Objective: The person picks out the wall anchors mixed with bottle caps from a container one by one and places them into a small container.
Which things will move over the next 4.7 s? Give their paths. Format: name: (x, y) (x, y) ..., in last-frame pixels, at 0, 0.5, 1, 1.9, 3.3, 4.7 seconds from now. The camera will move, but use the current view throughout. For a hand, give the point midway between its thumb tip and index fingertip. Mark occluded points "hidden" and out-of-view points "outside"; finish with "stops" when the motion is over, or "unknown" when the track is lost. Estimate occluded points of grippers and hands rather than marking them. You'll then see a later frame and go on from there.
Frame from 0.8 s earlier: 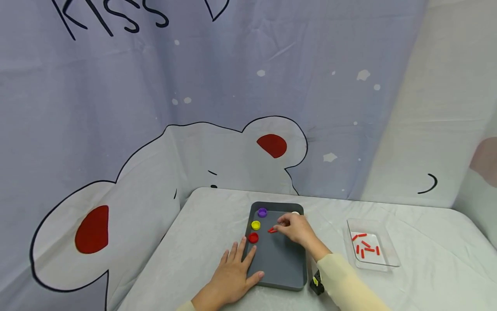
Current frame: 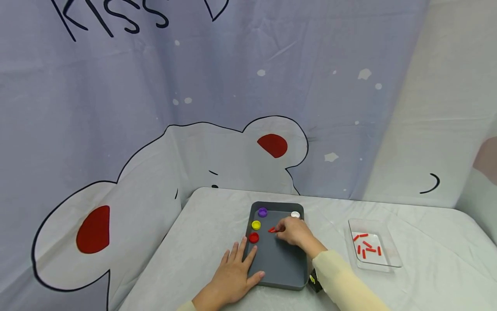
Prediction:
red wall anchor: (276, 231) (277, 229) (274, 229) (272, 228) (273, 228) (293, 222)
right hand: (274, 232) (275, 233) (274, 231) (268, 231) (270, 230) (290, 224)

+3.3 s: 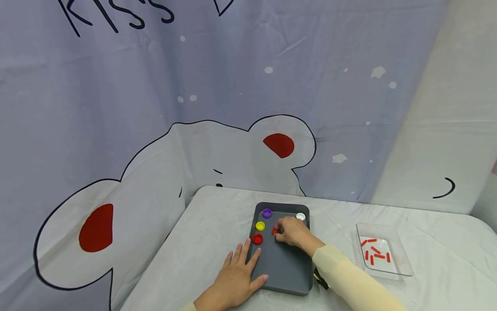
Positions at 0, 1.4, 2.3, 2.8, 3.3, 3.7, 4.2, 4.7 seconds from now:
red wall anchor: (277, 230) (299, 225) (342, 229) (367, 231) (381, 234) (390, 232) (376, 248) (376, 248)
right hand: (274, 232) (296, 227) (338, 227) (360, 230) (375, 233) (384, 231) (377, 225) (350, 218)

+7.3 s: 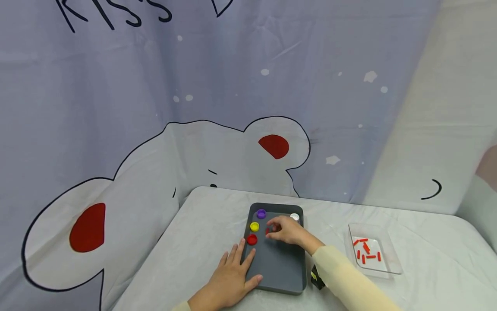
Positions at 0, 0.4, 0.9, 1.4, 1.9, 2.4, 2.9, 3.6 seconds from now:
red wall anchor: (267, 232) (267, 232) (267, 232) (268, 231) (271, 230) (282, 226) (304, 227) hidden
right hand: (264, 230) (264, 231) (264, 233) (264, 233) (267, 231) (277, 227) (299, 228) unknown

